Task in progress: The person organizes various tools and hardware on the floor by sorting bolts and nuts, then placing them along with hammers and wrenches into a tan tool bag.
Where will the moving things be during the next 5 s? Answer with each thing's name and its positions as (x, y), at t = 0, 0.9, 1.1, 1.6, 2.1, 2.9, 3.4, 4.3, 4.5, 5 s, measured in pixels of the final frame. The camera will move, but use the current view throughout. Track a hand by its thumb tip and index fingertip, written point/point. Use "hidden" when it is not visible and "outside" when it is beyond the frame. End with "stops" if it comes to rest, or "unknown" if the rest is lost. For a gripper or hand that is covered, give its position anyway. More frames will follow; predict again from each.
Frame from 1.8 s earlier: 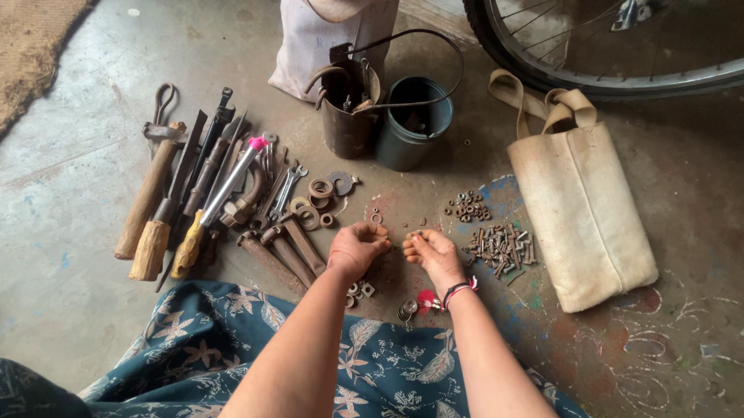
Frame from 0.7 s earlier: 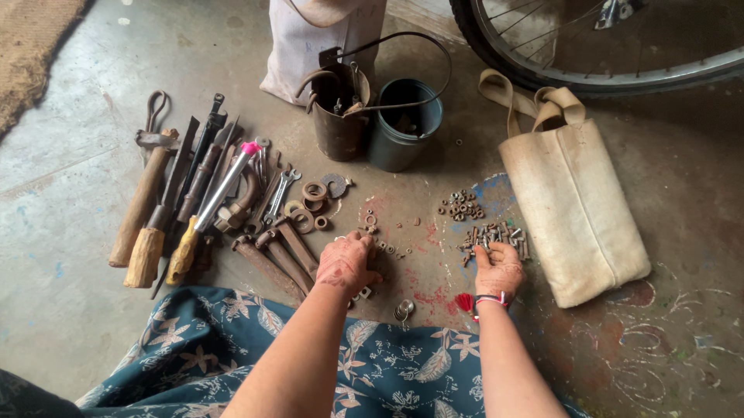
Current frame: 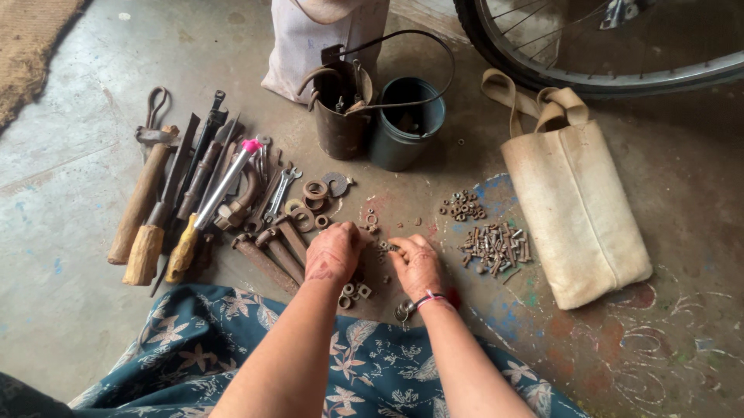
left hand: (363, 242)/(356, 239) (364, 258)/(363, 244) (365, 256)/(361, 245) (354, 253)/(349, 241) (354, 260)/(349, 241) (360, 251)/(365, 238) (373, 237)/(371, 233) (351, 241)/(348, 236) (359, 248)/(358, 241) (357, 255)/(361, 252)
right hand: (394, 253)/(394, 243) (396, 246)/(397, 236) (391, 245)/(391, 241) (386, 261)/(388, 257) (386, 248)/(386, 241) (382, 250)/(380, 243) (376, 240)/(376, 233) (383, 224)/(389, 220) (379, 230)/(385, 229) (377, 262)/(378, 256)

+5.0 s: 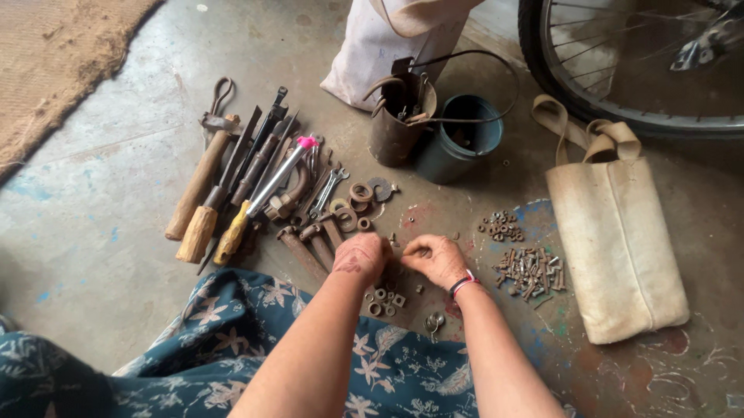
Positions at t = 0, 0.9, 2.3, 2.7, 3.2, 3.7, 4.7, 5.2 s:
left hand: (384, 256)/(388, 254) (411, 257)/(414, 241) (370, 232)/(384, 236) (373, 233)/(382, 235) (375, 250)/(374, 239) (379, 247)/(374, 243) (463, 159)/(461, 120) (396, 225)/(398, 216)
right hand: (403, 265)/(404, 259) (428, 268)/(427, 255) (431, 244)/(431, 232) (411, 222)/(409, 216) (445, 233)/(449, 228) (474, 229)/(477, 224) (499, 150)/(499, 135) (443, 244)/(433, 232)

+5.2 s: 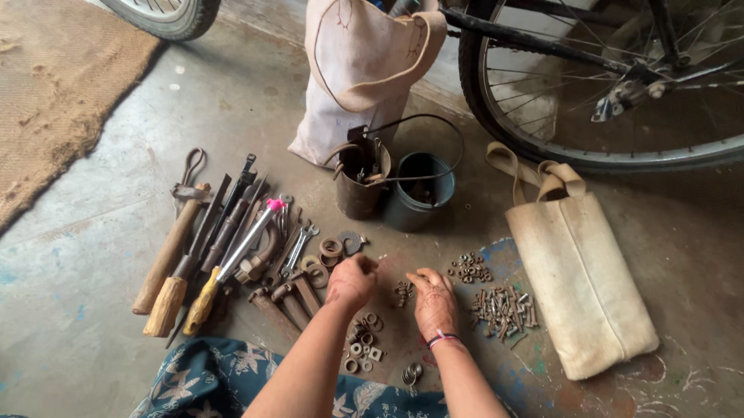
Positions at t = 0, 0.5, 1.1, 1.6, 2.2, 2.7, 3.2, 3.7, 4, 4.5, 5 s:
handful of small nuts and washers: hidden hidden hidden hidden hidden hidden hidden hidden hidden (371, 287) (353, 284)
left hand: (372, 274)/(374, 265) (362, 291)/(362, 288) (339, 295)/(331, 279) (340, 288)/(333, 279) (355, 285)/(354, 282) (363, 287)/(362, 279) (392, 304)/(392, 285) (387, 302)/(387, 292) (387, 311)/(395, 293) (381, 294)/(383, 283) (365, 287)/(360, 285)
right hand: (420, 288)/(409, 276) (404, 295)/(406, 285) (409, 280)/(407, 273) (407, 285)/(407, 279) (394, 282)/(395, 280) (420, 263)/(421, 261) (475, 268)/(480, 265) (482, 282)/(486, 276) (472, 293)/(474, 287) (417, 282)/(418, 278) (408, 281)/(407, 276)

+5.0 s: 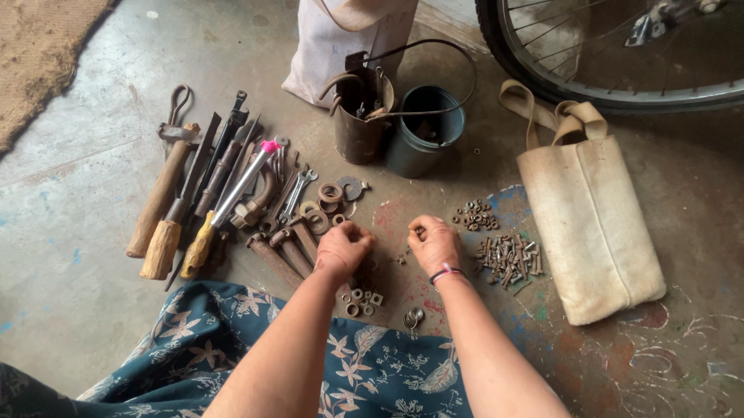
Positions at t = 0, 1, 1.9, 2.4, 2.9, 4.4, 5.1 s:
handful of small nuts and washers: (356, 237) (380, 239) (372, 200) hidden hidden hidden hidden
left hand: (368, 240)/(363, 238) (379, 234)/(391, 225) (387, 207)/(388, 198) (356, 218)/(355, 219) (364, 227)/(368, 231) (348, 219)/(358, 225) (351, 221)/(360, 227)
right hand: (413, 234)/(412, 229) (420, 236)/(418, 238) (488, 248)/(488, 242) (427, 241)/(424, 224) (393, 267)/(390, 259) (411, 267)/(413, 263) (393, 278)/(393, 271)

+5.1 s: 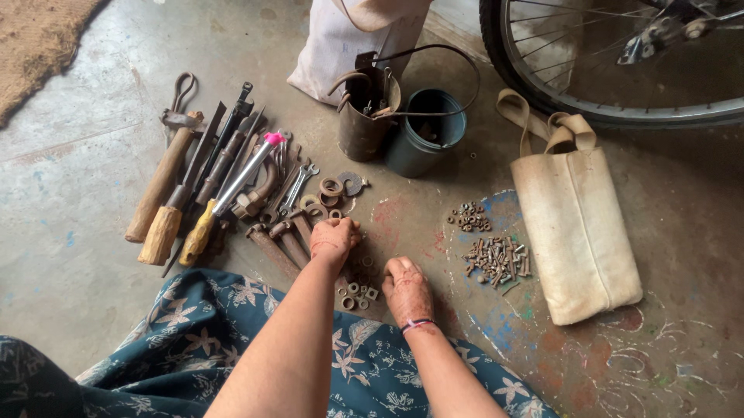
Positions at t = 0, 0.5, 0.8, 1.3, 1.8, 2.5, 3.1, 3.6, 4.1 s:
blue plastic cup: (427, 132) (427, 132) (427, 132) (427, 132) (427, 132) (442, 150) (441, 156) stops
handful of small nuts and washers: hidden (380, 248) (398, 212) (430, 146) hidden hidden hidden hidden hidden
left hand: (350, 221)/(358, 227) (386, 230)/(394, 239) (399, 199)/(402, 212) (423, 127)/(432, 126) (448, 132)/(442, 127) (438, 190)/(442, 186) (427, 188)/(432, 188) (428, 191)/(432, 191) (428, 196)/(436, 198)
right hand: (389, 278)/(389, 271) (397, 249)/(400, 241) (425, 206)/(426, 200) (479, 168)/(478, 160) (500, 168)/(500, 163) (506, 234)/(511, 212) (486, 191)/(491, 170) (469, 185)/(467, 171) (530, 220)/(546, 192)

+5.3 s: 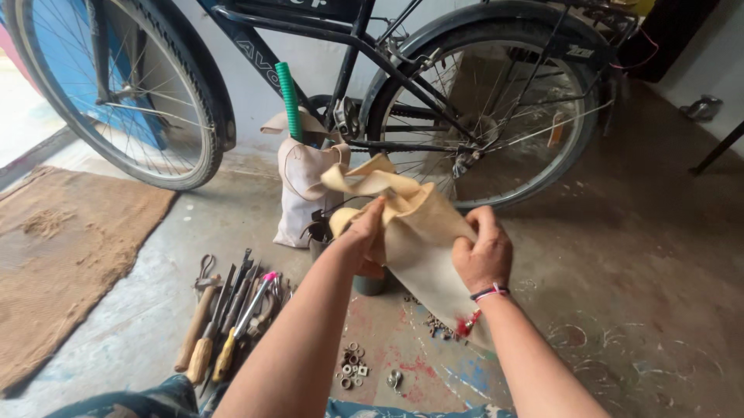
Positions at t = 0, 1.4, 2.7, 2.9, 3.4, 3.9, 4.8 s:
tan canvas tool bag: (428, 250) (391, 302) (370, 285) (359, 285) (352, 286) (361, 287) (376, 287)
yellow-handled screwdriver: (229, 346) (229, 346) (229, 346) (229, 325) (246, 313) (281, 310) (334, 239)
silver tube with pink cap: (253, 305) (253, 305) (253, 305) (253, 305) (258, 280) (279, 273) (247, 307)
left hand: (382, 199)/(388, 237) (356, 276)/(346, 280) (270, 275)/(261, 277) (258, 307)/(239, 296) (250, 326)/(239, 315) (276, 294)/(284, 298) (284, 227)/(278, 222)
right hand: (467, 237)/(470, 223) (424, 245)/(462, 181) (389, 251)/(402, 249) (376, 253)/(387, 255) (369, 257)/(378, 259) (374, 254)/(383, 254) (396, 249)/(406, 245)

